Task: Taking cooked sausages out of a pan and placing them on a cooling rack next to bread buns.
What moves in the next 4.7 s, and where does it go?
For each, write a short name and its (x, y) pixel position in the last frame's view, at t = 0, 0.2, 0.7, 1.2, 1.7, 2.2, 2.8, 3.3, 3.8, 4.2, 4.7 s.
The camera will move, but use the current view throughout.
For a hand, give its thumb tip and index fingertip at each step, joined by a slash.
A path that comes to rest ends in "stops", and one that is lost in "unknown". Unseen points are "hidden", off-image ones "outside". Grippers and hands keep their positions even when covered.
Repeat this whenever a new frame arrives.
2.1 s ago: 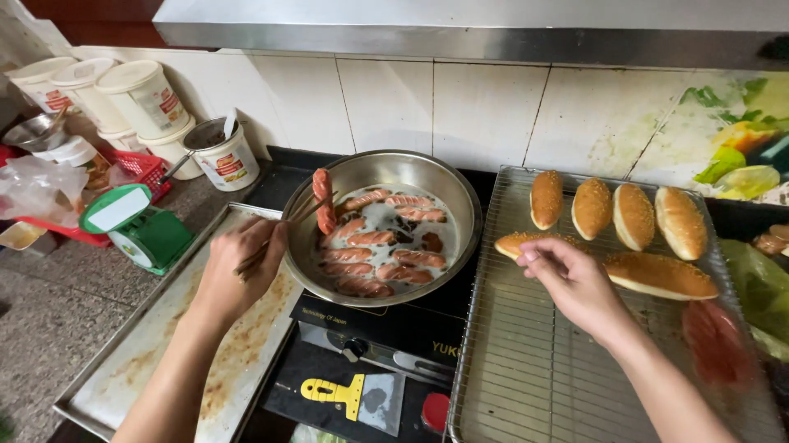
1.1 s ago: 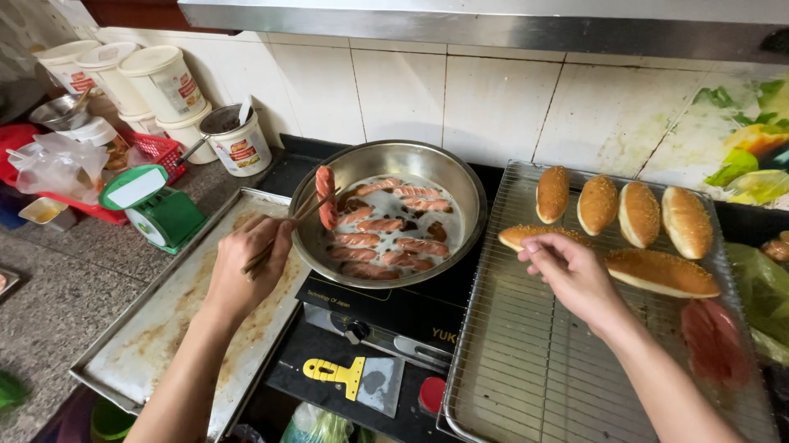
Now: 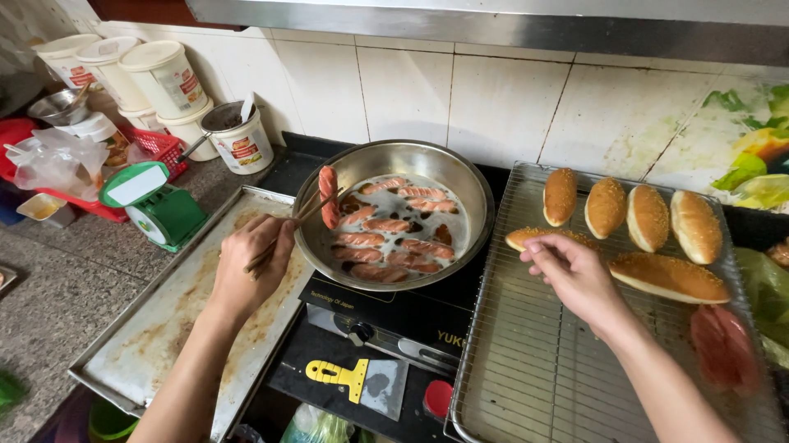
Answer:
wooden chopsticks: (295, 226) (294, 226) (291, 224) (293, 222) (287, 228) (291, 227) (295, 232) (299, 231) (299, 236) (299, 236) (483, 265)
scored red sausage: (329, 198) (327, 198) (324, 197) (323, 196) (313, 204) (326, 198) (322, 207) (330, 200) (321, 212) (320, 211) (589, 264)
left hand: (291, 224)/(293, 232) (290, 223)/(293, 229) (288, 222)/(291, 229) (287, 220)/(292, 226) (286, 227)/(285, 237) (284, 224)/(290, 233) (292, 232)/(293, 240) (294, 230)/(296, 241) (301, 238)/(297, 245) (298, 242)/(295, 251) (489, 253)/(495, 266)
right hand: (534, 249)/(525, 244) (534, 248)/(524, 243) (532, 245)/(523, 241) (531, 240)/(521, 240) (529, 240)/(520, 239) (530, 242)/(521, 241) (534, 246)/(524, 245) (536, 250)/(527, 248) (535, 255)/(526, 254) (540, 257)/(530, 257) outside/(770, 276)

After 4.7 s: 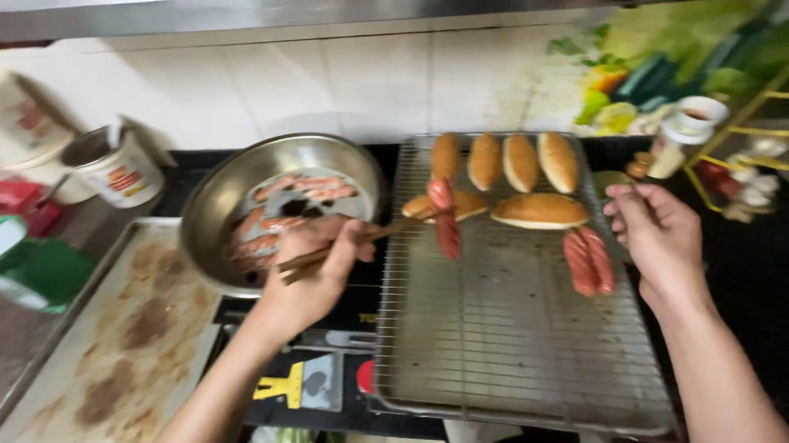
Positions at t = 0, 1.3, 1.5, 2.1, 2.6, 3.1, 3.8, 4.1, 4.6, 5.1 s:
wooden chopsticks: (357, 242) (504, 250) (500, 247) (359, 191) (280, 229) (304, 218) (315, 200) (319, 191) (271, 184) (189, 252)
scored red sausage: (445, 219) (567, 260) (565, 258) (559, 262) stops
scored pink sausage: (335, 239) (335, 239) (335, 239) (335, 239) (335, 239) (335, 239) (330, 224) (327, 216) (312, 184) (240, 207)
left hand: (357, 230)/(372, 241) (488, 231)/(500, 245) (484, 229)/(497, 242) (355, 177)/(367, 192) (300, 239)/(299, 240) (315, 217)/(310, 221) (316, 185)/(300, 201) (318, 174)/(311, 191) (267, 181)/(265, 193) (178, 247)/(192, 264)
right hand: (625, 200)/(611, 193) (659, 244)/(643, 242) (649, 240)/(634, 239) (574, 205)/(562, 206) (473, 199)/(467, 202) (479, 205)/(474, 209) (498, 213)/(492, 216) (492, 218)/(487, 221) (465, 214)/(460, 216) (431, 221)/(425, 223)

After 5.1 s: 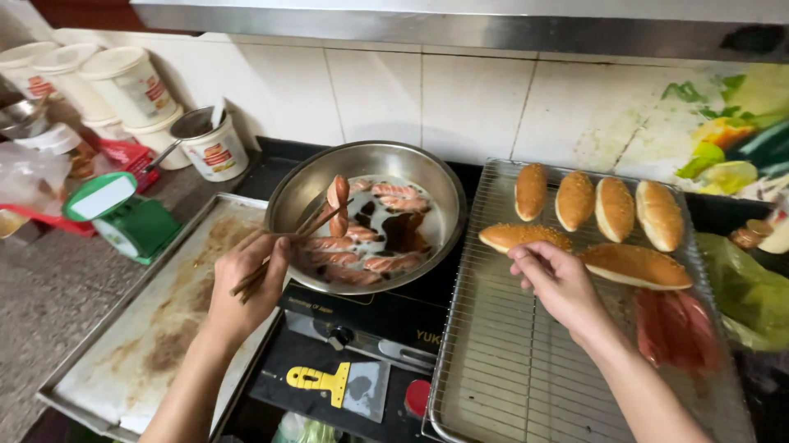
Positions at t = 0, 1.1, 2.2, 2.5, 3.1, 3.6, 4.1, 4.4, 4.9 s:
wooden chopsticks: (291, 244) (271, 264) (265, 262) (264, 261) (264, 259) (267, 257) stops
scored pink sausage: (338, 207) (310, 219) (305, 222) (305, 222) (301, 221) (298, 223) (307, 215) (308, 214) (300, 221)
left hand: (283, 237)/(290, 255) (258, 264)/(277, 265) (252, 261)/(268, 268) (252, 261)/(269, 267) (249, 259)/(266, 264) (259, 255)/(271, 267) (252, 251)/(270, 259) (254, 248)/(272, 254) (264, 253)/(274, 264)
right hand: (520, 254)/(511, 254) (506, 256)/(498, 259) (495, 251)/(485, 254) (494, 251)/(484, 253) (488, 248)/(480, 250) (492, 249)/(483, 250) stops

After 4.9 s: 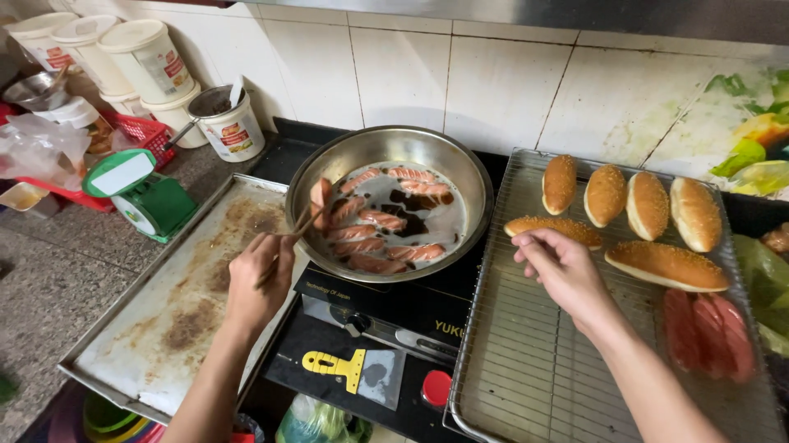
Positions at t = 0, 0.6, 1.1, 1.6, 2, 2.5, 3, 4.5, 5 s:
wooden chopsticks: (293, 237) (290, 240) (293, 238) (293, 239) (439, 242) (607, 281) (606, 287) (360, 220) (374, 205)
scored pink sausage: (320, 204) (317, 209) (332, 201) (320, 209) (524, 214) (674, 309) (690, 317) hidden hidden
scored pink sausage: (383, 219) (383, 219) (383, 219) (383, 219) (383, 219) (383, 219) (383, 219) (383, 219) (390, 201)
left hand: (286, 235)/(295, 247) (287, 237)/(291, 256) (281, 234)/(293, 246) (286, 235)/(289, 257) (429, 230)/(438, 251) (586, 257)/(600, 278) (589, 262)/(596, 277) (368, 230)/(346, 230) (367, 212)/(357, 216)
right hand: (525, 241)/(514, 241) (528, 243)/(519, 245) (536, 245)/(524, 246) (548, 248)/(536, 248) (707, 257)/(689, 252) outside outside/(769, 311) (578, 245)/(566, 244) (596, 255)/(582, 250)

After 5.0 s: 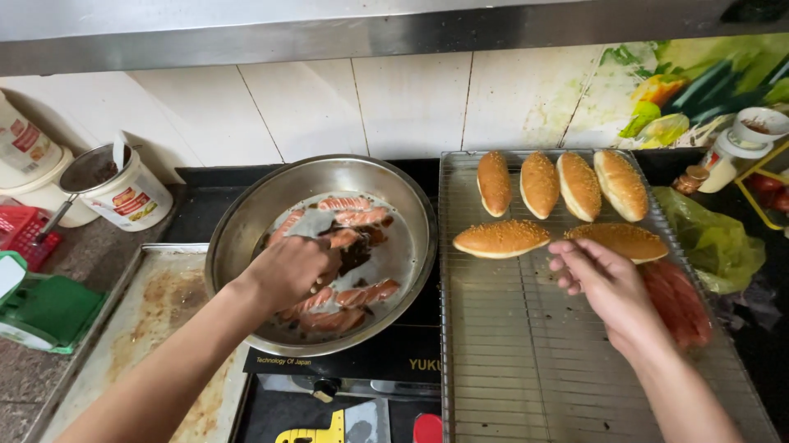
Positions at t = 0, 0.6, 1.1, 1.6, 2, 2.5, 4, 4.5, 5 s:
wooden chopsticks: (325, 250) (272, 261) (245, 347) (241, 368) (236, 350) (224, 331) (222, 331) (228, 325) (234, 324)
scored pink sausage: (341, 239) (319, 223) (273, 288) (263, 307) (263, 283) (265, 268) (251, 274) (261, 267) (250, 280)
left hand: (319, 259)/(309, 266) (266, 269)/(267, 279) (240, 361)/(239, 376) (231, 386)/(242, 407) (227, 366)/(233, 383) (220, 344)/(228, 344) (202, 335)/(226, 332) (218, 331)/(233, 331) (236, 331)/(238, 340)
right hand: (565, 256)/(550, 251) (513, 228)/(498, 232) (346, 224)/(333, 231) (263, 246)/(268, 245) (334, 219)/(330, 223) (397, 216)/(393, 218) (448, 220)/(442, 224) (454, 221)/(448, 223) (455, 224)/(448, 225)

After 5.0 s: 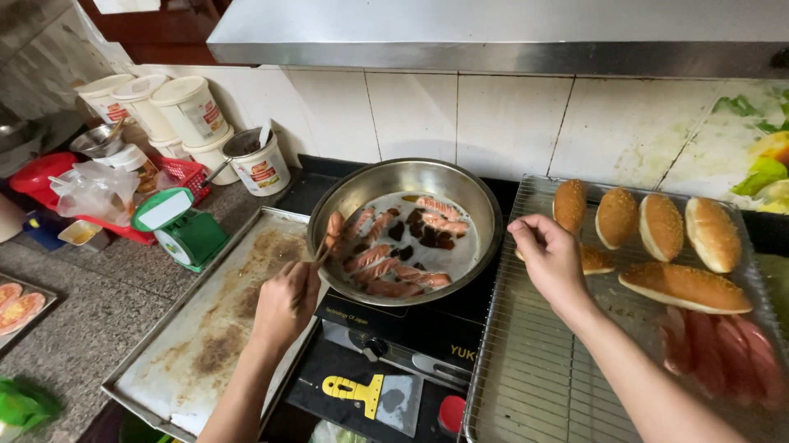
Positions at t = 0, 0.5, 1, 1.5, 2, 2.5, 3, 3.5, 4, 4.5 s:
wooden chopsticks: (316, 263) (312, 261) (312, 269) (319, 268) (320, 269) (480, 272) (598, 298) (577, 295) (452, 242) (391, 260)
scored pink sausage: (334, 235) (345, 224) (331, 237) (351, 229) (336, 235) (554, 261) (652, 330) (648, 326) (620, 322) (620, 322)
left hand: (316, 268)/(316, 277) (299, 264)/(309, 277) (310, 271)/(314, 283) (316, 269)/(319, 281) (319, 275)/(314, 289) (472, 263)/(481, 274) (580, 275)/(592, 295) (564, 271)/(572, 286) (448, 226)/(452, 245) (414, 267)/(399, 282)
right hand: (515, 228)/(509, 227) (516, 232)/(510, 229) (512, 235)/(506, 234) (523, 242)/(517, 238) (545, 244)/(538, 238) (751, 242)/(739, 238) outside (760, 286)/(746, 280) (652, 237)/(642, 234) (591, 227)/(581, 225)

